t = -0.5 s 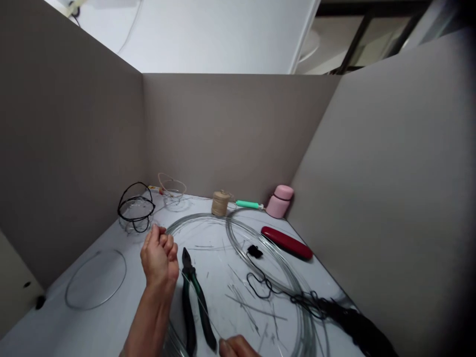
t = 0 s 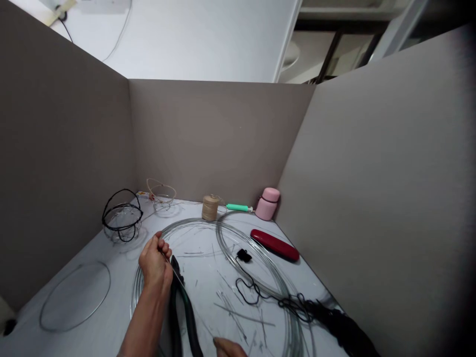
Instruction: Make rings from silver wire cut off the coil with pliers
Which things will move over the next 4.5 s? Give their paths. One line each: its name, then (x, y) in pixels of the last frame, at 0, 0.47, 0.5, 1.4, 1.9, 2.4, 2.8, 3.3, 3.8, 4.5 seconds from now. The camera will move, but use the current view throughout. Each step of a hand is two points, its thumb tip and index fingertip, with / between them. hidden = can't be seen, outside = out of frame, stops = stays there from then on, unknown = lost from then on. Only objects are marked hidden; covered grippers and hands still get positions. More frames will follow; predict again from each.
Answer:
cut silver wire strands: (187, 292) (162, 285) (162, 286) (175, 257) (168, 260) (169, 268) (174, 279) (188, 278) (197, 289) (197, 281)
left hand: (161, 234)/(162, 232) (157, 233)/(156, 231) (158, 234)/(158, 231) (164, 225)/(170, 223) (165, 223)/(172, 224) (167, 225)/(173, 226) (170, 216)/(173, 215) (179, 211)/(181, 210) stops

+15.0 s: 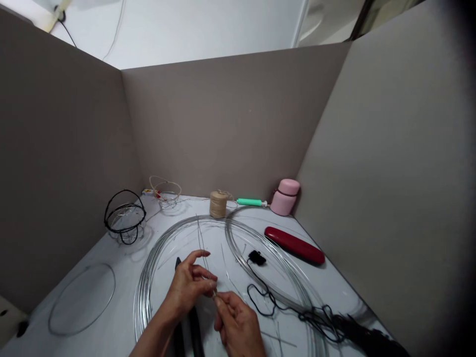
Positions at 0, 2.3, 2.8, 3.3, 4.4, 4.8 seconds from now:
cut silver wire strands: (213, 290) (173, 298) (164, 303) (168, 303) (164, 315) (162, 320)
silver wire ring: (82, 299) (82, 299) (82, 299) (90, 296) (157, 291) (155, 286)
left hand: (216, 284)/(209, 255) (176, 299)/(176, 247) (160, 301)/(158, 258) (55, 290)/(70, 288) (130, 271)/(135, 266) (138, 265)/(144, 261)

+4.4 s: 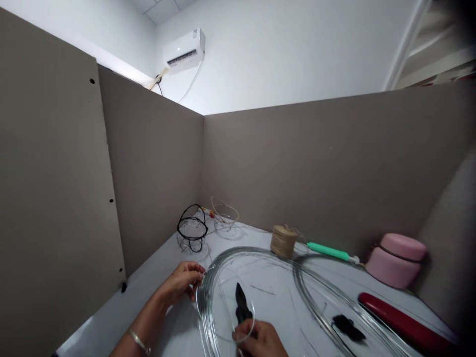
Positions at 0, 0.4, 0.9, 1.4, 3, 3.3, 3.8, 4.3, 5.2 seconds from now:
cut silver wire strands: (234, 332) (233, 336) (233, 335) (233, 329) (278, 285) (279, 292) (292, 307) (284, 297) (289, 297)
silver wire ring: (225, 305) (222, 300) (225, 303) (224, 302) (175, 285) stops
left hand: (203, 276)/(206, 273) (210, 273)/(211, 272) (212, 271)/(212, 271) (212, 269)/(212, 270) (278, 287)/(275, 301) (283, 294)/(276, 310) (286, 307)/(283, 320) (280, 296)/(274, 312) (282, 300)/(275, 316)

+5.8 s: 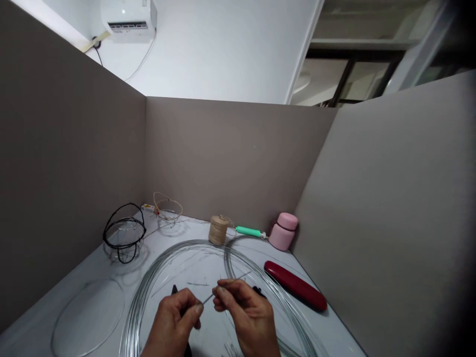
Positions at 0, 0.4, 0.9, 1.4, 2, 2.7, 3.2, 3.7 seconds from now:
cut silver wire strands: (210, 297) (212, 290) (219, 298) (222, 304) (232, 287) (235, 284) (242, 288) (232, 299)
left hand: (204, 301)/(199, 320) (210, 289)/(211, 301) (192, 335)/(190, 341) (204, 346)/(193, 344) (208, 354)/(201, 340) outside (236, 322)/(229, 331) (232, 296)/(223, 310)
right hand: (217, 286)/(217, 285) (215, 286)/(217, 284) (239, 280)/(242, 277) (241, 278)/(245, 276) (236, 282)/(238, 282) (238, 279)/(239, 282) (242, 287)/(245, 290) (233, 293)/(236, 297)

